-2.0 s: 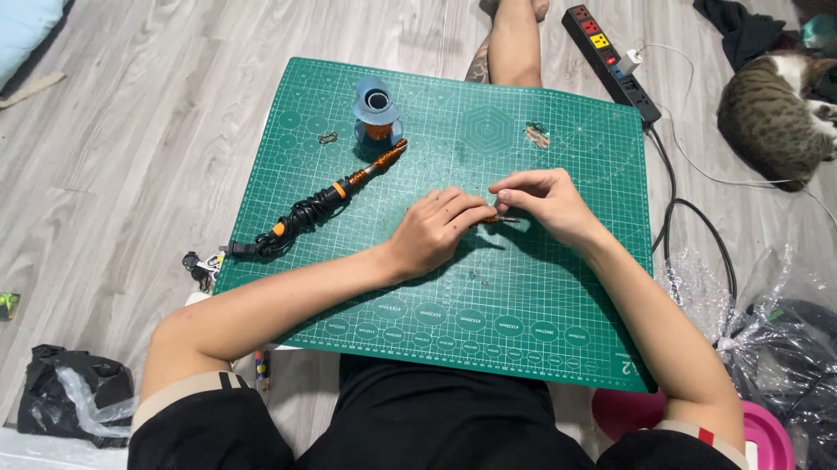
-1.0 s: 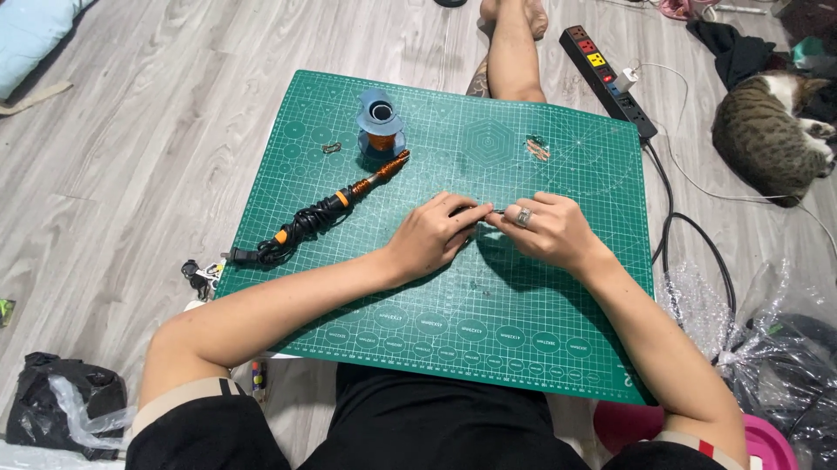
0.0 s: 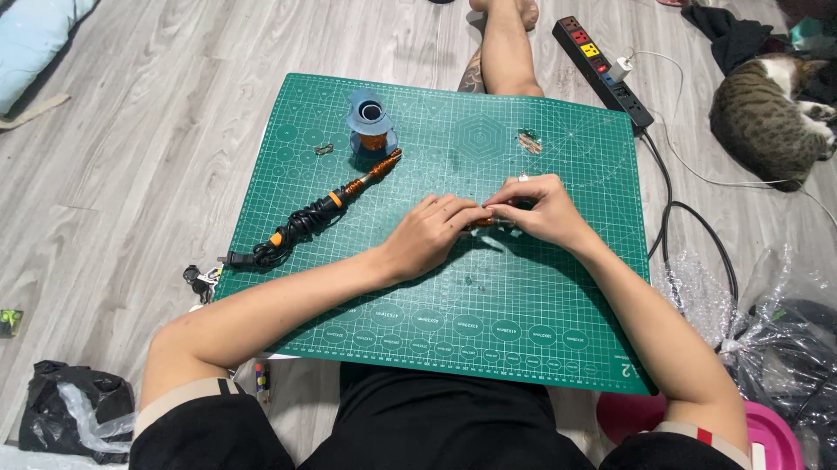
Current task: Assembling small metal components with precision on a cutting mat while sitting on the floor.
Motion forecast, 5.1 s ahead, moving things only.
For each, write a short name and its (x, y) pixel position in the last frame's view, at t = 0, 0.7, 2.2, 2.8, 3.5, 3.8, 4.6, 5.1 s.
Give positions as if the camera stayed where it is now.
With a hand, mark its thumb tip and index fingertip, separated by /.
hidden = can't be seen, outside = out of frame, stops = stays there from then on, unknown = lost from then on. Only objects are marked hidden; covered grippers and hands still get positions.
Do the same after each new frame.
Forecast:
copper-wound motor armature: (473, 222) (459, 201) (456, 208) (463, 215) (465, 216) (465, 215) (458, 225) (466, 230)
left hand: (467, 221)/(488, 211) (458, 209)/(471, 188) (457, 210)/(482, 202) (462, 207)/(485, 208) (477, 217)/(485, 212) (471, 215)/(482, 208) (482, 228)/(496, 225) (484, 235)/(502, 238)
right hand: (490, 210)/(487, 208) (483, 213)/(478, 208) (484, 208)/(489, 215) (493, 201)/(492, 202) (498, 198)/(493, 183) (495, 198)/(489, 190) (493, 217)/(490, 210) (498, 203)/(491, 202)

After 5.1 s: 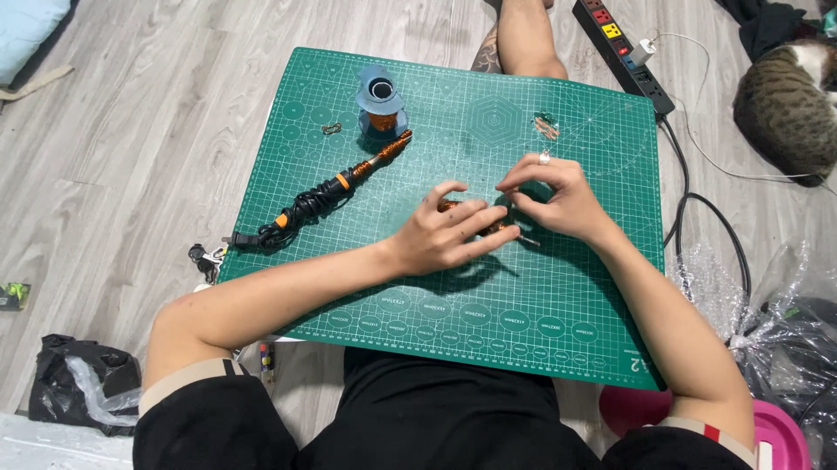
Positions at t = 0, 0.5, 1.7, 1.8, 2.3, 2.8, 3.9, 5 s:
copper-wound motor armature: (476, 219) (451, 165) (448, 163) (446, 163) (439, 163) (413, 137) (411, 149) (461, 185)
left hand: (494, 225)/(513, 229) (462, 172)/(454, 130) (453, 161)/(453, 126) (455, 165)/(450, 127) (446, 167)/(436, 128) (419, 133)/(407, 100) (423, 146)/(418, 119) (471, 193)/(481, 164)
right hand: (509, 192)/(502, 190) (522, 191)/(514, 204) (589, 110)/(577, 133) (594, 109)/(578, 138) (552, 130)/(568, 127) (562, 128)/(573, 127) (578, 130)/(591, 124) (501, 190)/(490, 190)

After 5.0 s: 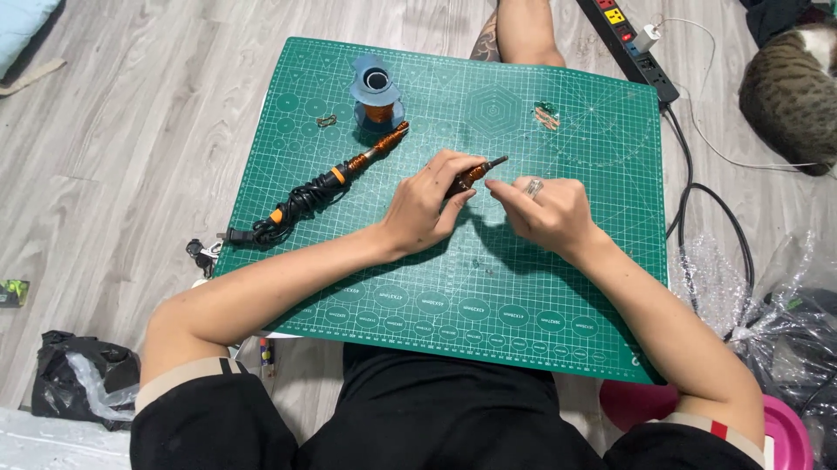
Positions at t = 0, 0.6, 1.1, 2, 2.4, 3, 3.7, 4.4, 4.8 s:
copper-wound motor armature: (463, 179) (473, 199) (480, 204) (475, 204) (471, 197) (477, 200) (471, 194) (476, 200) (472, 194)
left hand: (473, 187)/(483, 157) (482, 204)/(497, 184) (486, 208)/(505, 193) (485, 210)/(507, 197) (481, 195)/(499, 179) (483, 204)/(498, 188) (478, 194)/(497, 175) (481, 205)/(497, 187) (481, 200)/(499, 179)
right hand: (504, 184)/(493, 184) (510, 175)/(507, 174) (503, 186)/(503, 184) (510, 176)/(510, 177) (512, 186)/(509, 184) (507, 186)/(509, 185) (506, 187)/(505, 185) (509, 177)/(510, 176) (503, 183)/(502, 181)

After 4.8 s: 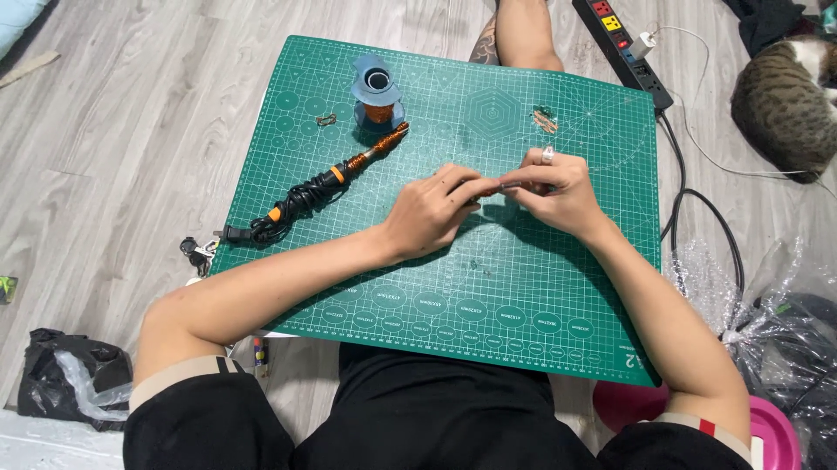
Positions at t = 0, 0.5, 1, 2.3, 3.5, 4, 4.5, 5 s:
copper-wound motor armature: (471, 196) (475, 196) (469, 198) (476, 208) (480, 233) (470, 211) (438, 156) (469, 200)
left hand: (480, 201)/(498, 181) (479, 203)/(496, 185) (480, 200)/(501, 179) (486, 210)/(511, 201) (495, 238)/(517, 236) (480, 217)/(506, 207) (448, 159)/(455, 129) (476, 194)/(494, 189)
right hand: (501, 185)/(501, 184) (507, 175)/(505, 181) (502, 187)/(502, 189) (505, 179)/(500, 183) (525, 164)/(528, 159) (500, 184)/(502, 181) (493, 196)/(489, 197) (515, 179)/(507, 175)

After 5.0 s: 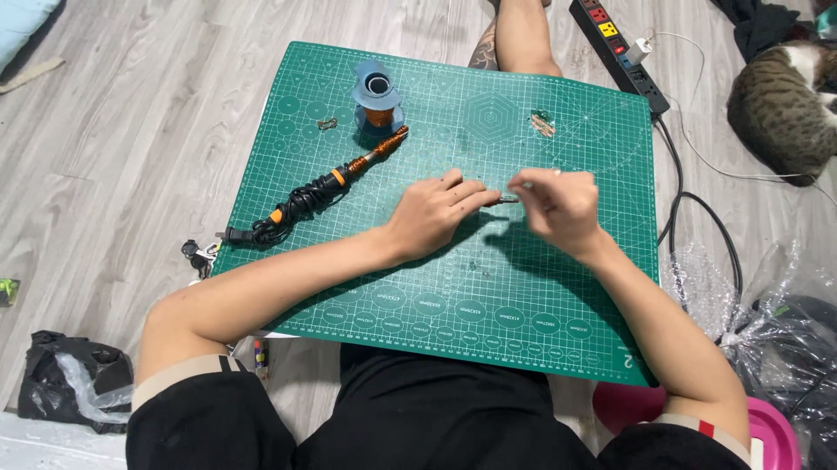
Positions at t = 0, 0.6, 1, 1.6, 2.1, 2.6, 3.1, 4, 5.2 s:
left hand: (477, 196)/(496, 192) (485, 213)/(503, 193) (476, 200)/(493, 188) (476, 203)/(504, 193) (485, 204)/(499, 189) (486, 211)/(506, 197) (476, 195)/(487, 172) (483, 213)/(506, 203) (471, 199)/(482, 188)
right hand: (516, 182)/(508, 178) (523, 161)/(519, 157) (521, 167)/(520, 163) (504, 201)/(499, 190) (508, 189)/(506, 194) (507, 189)/(506, 186) (499, 189)/(499, 198) (507, 191)/(502, 189) (500, 193)/(493, 199)

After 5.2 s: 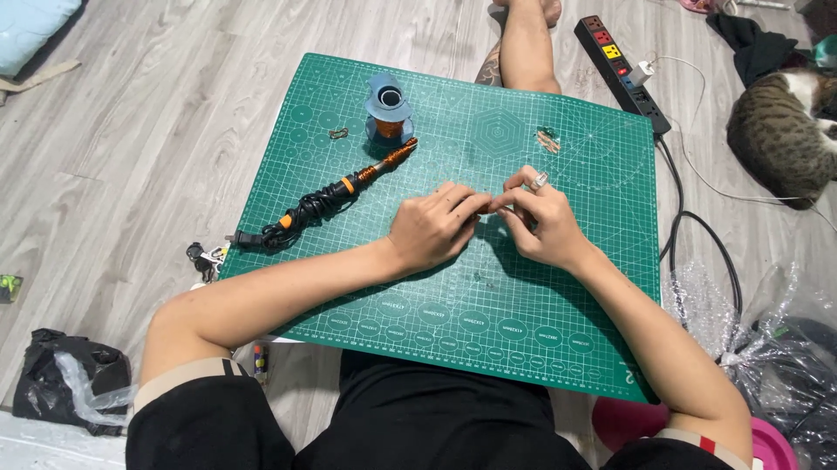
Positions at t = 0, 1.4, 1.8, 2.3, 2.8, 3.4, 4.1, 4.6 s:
copper-wound motor armature: (473, 211) (473, 256) (481, 265) (482, 239) (485, 253) (483, 253) (490, 266) (482, 258)
left hand: (474, 210)/(485, 200) (493, 290)/(507, 279) (489, 296)/(513, 289) (496, 281)/(516, 274) (493, 293)/(509, 288) (496, 287)/(508, 286) (494, 305)/(507, 301) (501, 292)/(508, 288)
right hand: (502, 205)/(495, 211) (507, 195)/(509, 175) (516, 207)/(513, 252) (523, 196)/(489, 191) (494, 212)/(470, 201) (562, 167)/(510, 225) (504, 201)/(478, 175) (555, 160)/(560, 154)

